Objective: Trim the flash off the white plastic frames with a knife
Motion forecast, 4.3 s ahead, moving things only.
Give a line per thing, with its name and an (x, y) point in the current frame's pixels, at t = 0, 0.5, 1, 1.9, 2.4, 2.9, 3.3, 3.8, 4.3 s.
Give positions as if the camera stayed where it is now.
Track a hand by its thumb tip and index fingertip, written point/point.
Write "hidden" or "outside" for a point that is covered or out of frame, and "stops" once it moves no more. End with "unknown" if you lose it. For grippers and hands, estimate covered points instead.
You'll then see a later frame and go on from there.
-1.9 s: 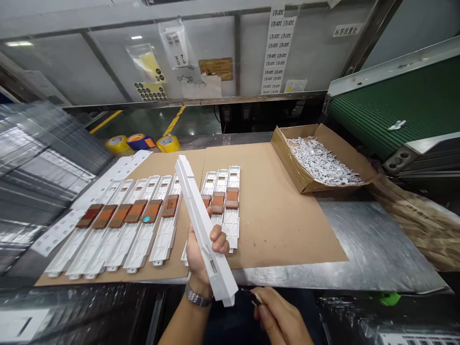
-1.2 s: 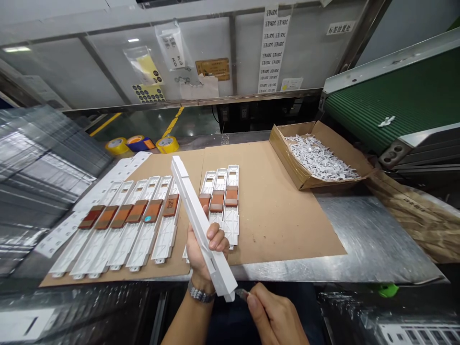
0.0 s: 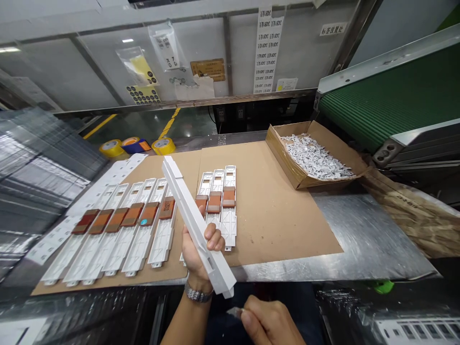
long white plastic frame: (198, 227) (199, 228) (202, 228) (173, 222) stops
craft knife with cream handle: (244, 316) (250, 298) (249, 304) (265, 269) stops
left hand: (194, 223)/(203, 205) (195, 222)/(205, 206) (200, 222)/(207, 204) (215, 231)/(198, 228) (217, 230)/(199, 225) (218, 230)/(195, 225) (217, 230)/(197, 230) (212, 229)/(200, 230) (213, 228)/(200, 230)
right hand: (243, 310)/(252, 333) (247, 294)/(258, 317) (243, 301)/(258, 323) (267, 277)/(263, 256) stops

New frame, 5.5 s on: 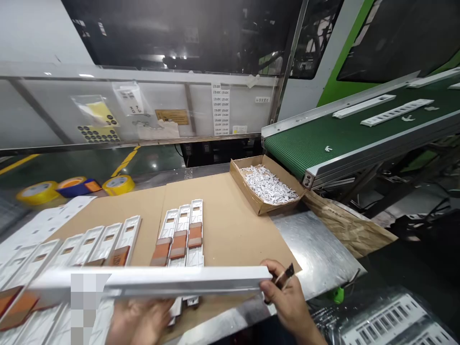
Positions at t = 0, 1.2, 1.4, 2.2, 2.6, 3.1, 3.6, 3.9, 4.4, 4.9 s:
long white plastic frame: (155, 282) (180, 258) (181, 259) (183, 258) (182, 256) (196, 254) (133, 272) (130, 271) (127, 272) (131, 273)
craft knife with cream handle: (279, 284) (227, 325) (227, 326) (228, 328) (243, 321) (244, 321) (239, 311) (230, 316) (229, 315) (236, 307)
left hand: (138, 293)/(175, 271) (193, 260)/(189, 264) (193, 259)/(189, 263) (197, 260)/(188, 250) (191, 260)/(184, 246) (203, 292)/(212, 266) (192, 279)/(172, 274) (191, 277)/(167, 273) (192, 277)/(168, 276) (186, 279)/(168, 272)
right hand: (261, 279)/(255, 276) (226, 324)/outside unknown

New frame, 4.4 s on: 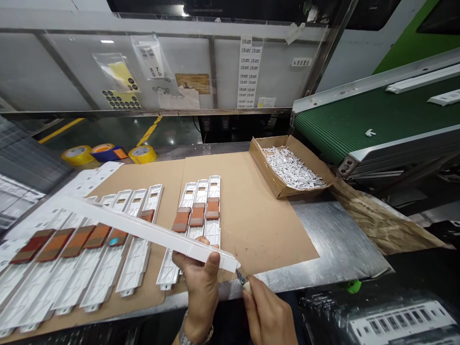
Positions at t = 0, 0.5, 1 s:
long white plastic frame: (156, 233) (160, 234) (193, 236)
craft knife with cream handle: (247, 287) (254, 280) (272, 287)
left hand: (215, 247)/(192, 242) (210, 248)/(192, 239) (215, 268)/(206, 230)
right hand: (248, 292)/(241, 281) (255, 287)/(249, 275) (260, 283)/(254, 274)

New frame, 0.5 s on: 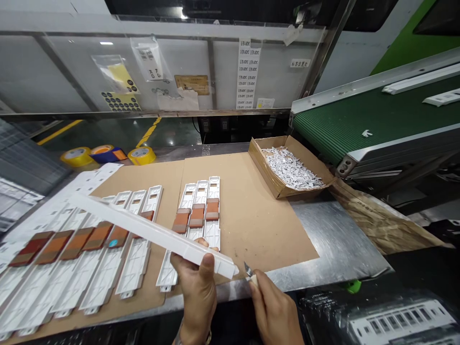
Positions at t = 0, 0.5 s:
long white plastic frame: (160, 235) (193, 237)
craft knife with cream handle: (254, 281) (272, 288)
left hand: (210, 249)/(192, 240) (215, 269)/(206, 231)

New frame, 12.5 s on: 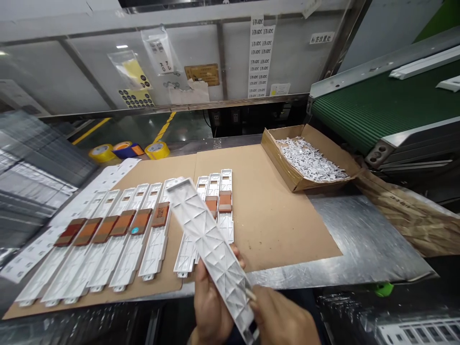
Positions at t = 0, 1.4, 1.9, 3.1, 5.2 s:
long white plastic frame: (214, 255) (223, 326) (219, 323) (150, 269) hidden
craft knife with cream handle: (252, 295) (250, 296) (244, 290) (259, 220) (259, 220)
orange-brown rectangular block: hidden (194, 212) (194, 212) (194, 212) (179, 250)
left hand: (211, 258)/(229, 250) (242, 283)/(257, 323) (238, 284)/(252, 331) (136, 265)/(154, 245) unknown
right hand: (262, 298)/(258, 304) (247, 288)/(261, 297) (242, 286)/(256, 292) (200, 262)/(188, 250) (188, 263)/(171, 232)

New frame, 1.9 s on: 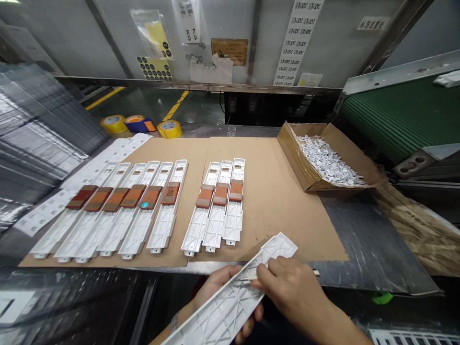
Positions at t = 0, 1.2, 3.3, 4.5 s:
long white plastic frame: (229, 305) (161, 243) hidden (190, 222)
craft knife with cream handle: (259, 279) (278, 214) stops
orange-brown rectangular block: (205, 196) (205, 196) (191, 230) (188, 230)
left hand: (247, 271)/(262, 318) (151, 238)/(166, 222) unknown
right hand: (255, 275)/(266, 282) (209, 244)/(198, 232) (199, 244)/(183, 212) unknown

